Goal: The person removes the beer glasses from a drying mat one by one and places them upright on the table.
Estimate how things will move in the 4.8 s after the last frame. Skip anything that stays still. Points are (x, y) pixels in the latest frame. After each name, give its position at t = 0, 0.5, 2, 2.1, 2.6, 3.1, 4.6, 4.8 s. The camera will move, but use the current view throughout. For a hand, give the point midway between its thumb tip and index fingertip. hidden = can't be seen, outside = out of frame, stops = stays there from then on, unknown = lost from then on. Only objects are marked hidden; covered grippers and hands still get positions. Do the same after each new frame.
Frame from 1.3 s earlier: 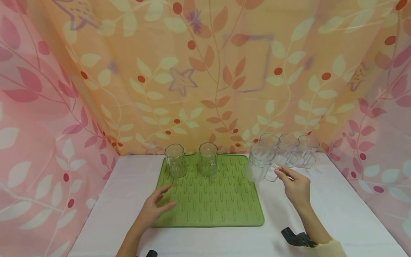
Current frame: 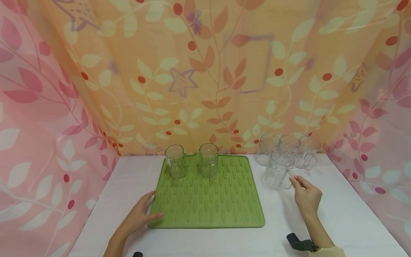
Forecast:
left hand: (157, 204) (156, 210) (155, 215) stops
right hand: (294, 178) (295, 180) (297, 181) (298, 180) (294, 176) (276, 172) (218, 170) (213, 170)

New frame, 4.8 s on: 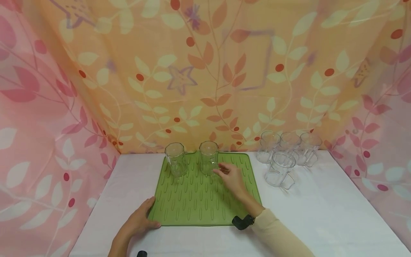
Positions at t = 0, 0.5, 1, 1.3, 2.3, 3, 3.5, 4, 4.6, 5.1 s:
clear glass beer mug: (209, 158) (208, 158) (209, 158) (210, 158) (217, 164) (225, 168) stops
right hand: (214, 168) (209, 168) (210, 167) (213, 166) (226, 171) (236, 177) (238, 179) stops

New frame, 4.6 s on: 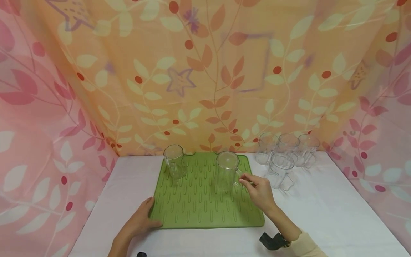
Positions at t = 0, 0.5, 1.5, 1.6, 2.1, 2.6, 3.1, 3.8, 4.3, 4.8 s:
clear glass beer mug: (227, 172) (226, 171) (220, 169) (219, 170) (216, 174) (214, 177) (214, 179) stops
left hand: (156, 211) (167, 195) (188, 178) (189, 177) (193, 172) (197, 172) (204, 175) (206, 178) stops
right hand: (239, 181) (239, 181) (236, 183) (235, 184) (232, 187) (229, 191) (228, 193) stops

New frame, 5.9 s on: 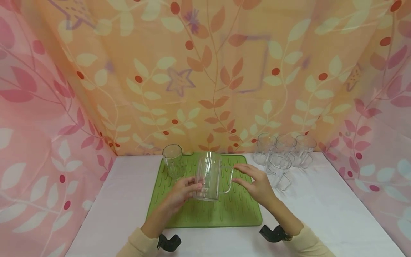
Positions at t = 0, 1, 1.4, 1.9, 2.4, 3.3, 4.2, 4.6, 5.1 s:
clear glass beer mug: (209, 177) (213, 187) (215, 190) (215, 192) (217, 193) (216, 193) (216, 192) (217, 190) (223, 181)
left hand: (202, 183) (206, 193) (207, 195) (207, 197) (208, 198) (209, 199) (209, 199) (209, 195) (203, 192)
right hand: (232, 176) (232, 178) (232, 182) (232, 186) (234, 188) (233, 188) (234, 187) (236, 185) (243, 179)

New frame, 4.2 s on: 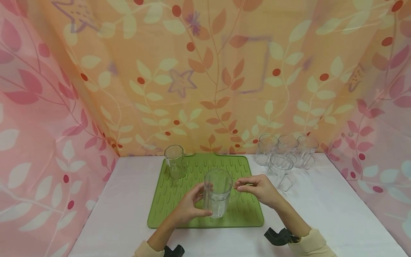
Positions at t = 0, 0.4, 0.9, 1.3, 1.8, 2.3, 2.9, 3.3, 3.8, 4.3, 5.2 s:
clear glass beer mug: (218, 193) (219, 190) (224, 181) (234, 168) (255, 155) (275, 147) (294, 146) (309, 146) (321, 151) (322, 160) (307, 175)
left hand: (211, 199) (211, 196) (204, 192) (193, 191) (176, 192) (163, 198) (156, 207) (155, 209) (155, 213) stops
right hand: (236, 188) (237, 186) (244, 179) (256, 169) (275, 161) (298, 155) (321, 152) (334, 155) (344, 159) (342, 170) (327, 182)

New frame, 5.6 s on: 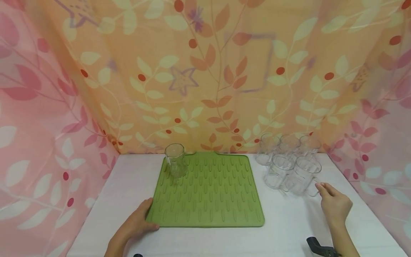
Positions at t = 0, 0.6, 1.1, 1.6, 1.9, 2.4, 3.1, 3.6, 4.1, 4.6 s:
right hand: (321, 184) (318, 184) (317, 184) (314, 183) (316, 182) (324, 174) (257, 164) (216, 167) (190, 171) (175, 173)

